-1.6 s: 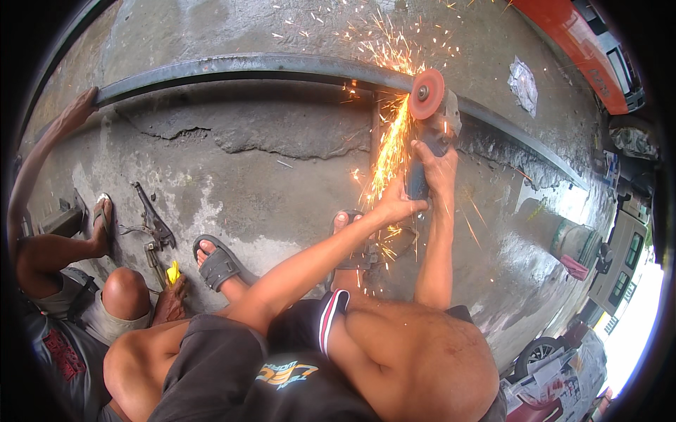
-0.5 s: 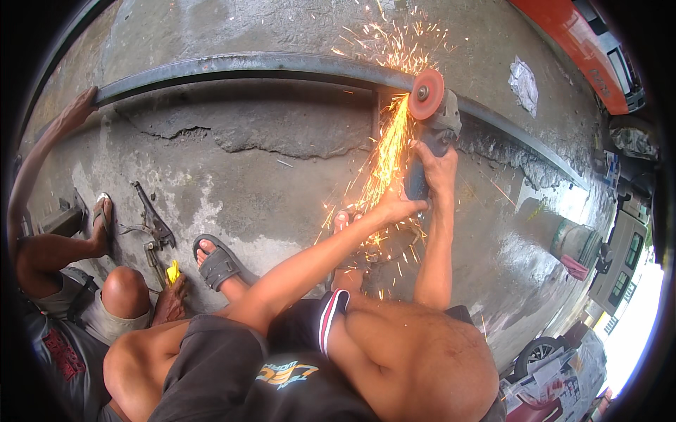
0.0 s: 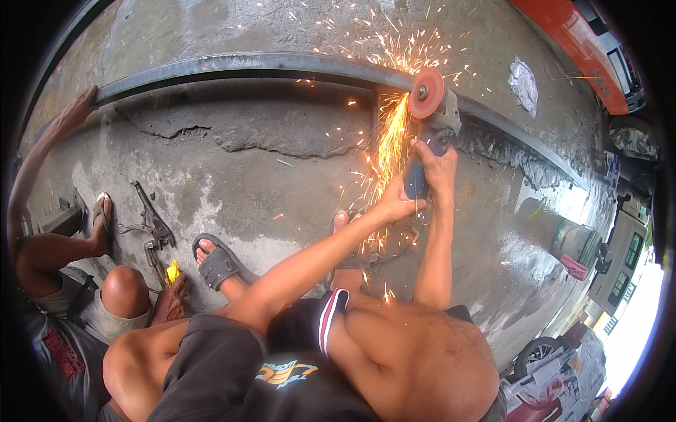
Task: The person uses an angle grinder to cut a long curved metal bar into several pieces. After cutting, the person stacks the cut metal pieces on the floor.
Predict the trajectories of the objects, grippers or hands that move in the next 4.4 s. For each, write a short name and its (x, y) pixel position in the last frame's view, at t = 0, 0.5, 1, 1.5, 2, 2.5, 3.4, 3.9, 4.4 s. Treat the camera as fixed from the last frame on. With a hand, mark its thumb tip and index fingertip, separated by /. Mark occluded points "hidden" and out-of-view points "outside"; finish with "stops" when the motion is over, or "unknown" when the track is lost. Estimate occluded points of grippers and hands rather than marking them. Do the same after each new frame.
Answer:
blue angle grinder with red disc: (433, 132) (435, 133) (435, 130) (434, 130) (435, 131) (434, 129) (436, 136) (456, 178) (416, 218)
left hand: (428, 206)/(419, 175) (429, 206)/(420, 174) (429, 203)/(421, 178) (429, 201)/(419, 172) (429, 203)/(421, 181) (429, 201)/(420, 173) (430, 207)/(421, 178) (422, 237)/(413, 200) (404, 276)/(388, 231)
right hand: (415, 143)/(422, 143) (417, 142)/(425, 141) (417, 139)/(426, 136) (415, 139)/(424, 137) (417, 140)/(426, 137) (416, 139)/(424, 137) (422, 143)/(430, 139) (475, 195)/(444, 177) (425, 229)/(402, 206)

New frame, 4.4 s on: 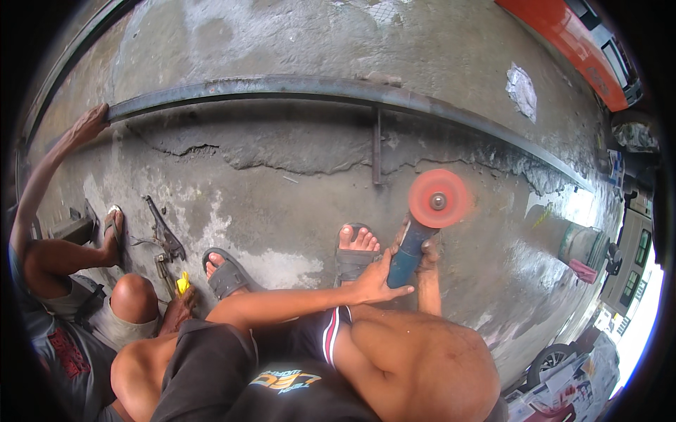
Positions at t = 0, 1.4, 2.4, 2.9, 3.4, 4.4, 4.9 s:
blue angle grinder with red disc: (419, 230) (402, 227) (438, 194) (444, 151) (445, 126) stops
left hand: (409, 287)/(393, 244) (404, 286)/(383, 245) (422, 262)/(415, 216) (443, 222)/(435, 200) (454, 197)/(443, 179) stops
right hand: (428, 240)/(406, 219) (408, 237)/(388, 227) (470, 194)/(427, 192) (439, 155)/(439, 155) (435, 129)/(438, 131) stops

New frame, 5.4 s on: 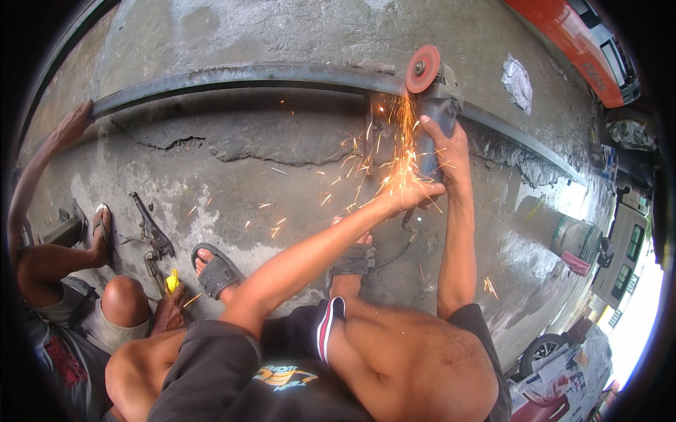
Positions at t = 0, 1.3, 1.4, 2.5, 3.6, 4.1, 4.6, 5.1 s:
blue angle grinder with red disc: (435, 115) (438, 115) (436, 115) (456, 158) (433, 210) (438, 219) (434, 223) (433, 217)
long grey steel bar: (337, 77) (337, 77) (337, 77) (337, 77) (337, 77) (337, 77) (345, 93) (344, 107)
left hand: (444, 190)/(436, 172) (444, 192)/(437, 177) (444, 192)/(437, 178) (430, 228)/(419, 187) (396, 266)/(390, 226) (342, 156)/(351, 115) (287, 114)/(300, 59) (280, 122)/(296, 75)
right hand: (425, 117)/(429, 119) (423, 120)/(429, 121) (423, 120)/(429, 121) (482, 168)/(447, 156) (450, 229)/(421, 210) (452, 235)/(428, 207) (449, 240)/(426, 208) (452, 232)/(423, 203)

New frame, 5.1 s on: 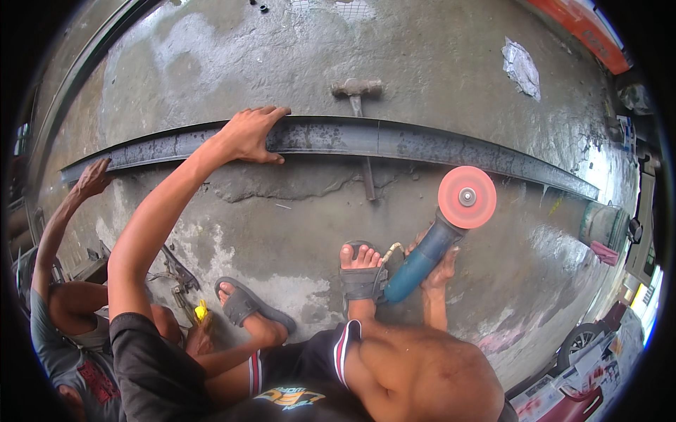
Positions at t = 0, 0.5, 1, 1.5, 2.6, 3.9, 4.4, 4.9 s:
blue angle grinder with red disc: (441, 235) (433, 230) (424, 228) (435, 235) (422, 201) (424, 150) stops
long grey steel bar: (333, 136) (332, 135) (335, 136) (338, 116) (318, 116) stops
left hand: (276, 159)/(284, 108) (277, 160)/(284, 109) (296, 156)/(305, 112) (287, 136)/(303, 97) (402, 270)/(385, 226) (436, 234)/(420, 203) stops
right hand: (461, 250)/(432, 221) (455, 243)/(422, 217) (442, 237)/(411, 230) (450, 246)/(422, 234) (454, 207)/(412, 200) (406, 159)/(419, 153) stops

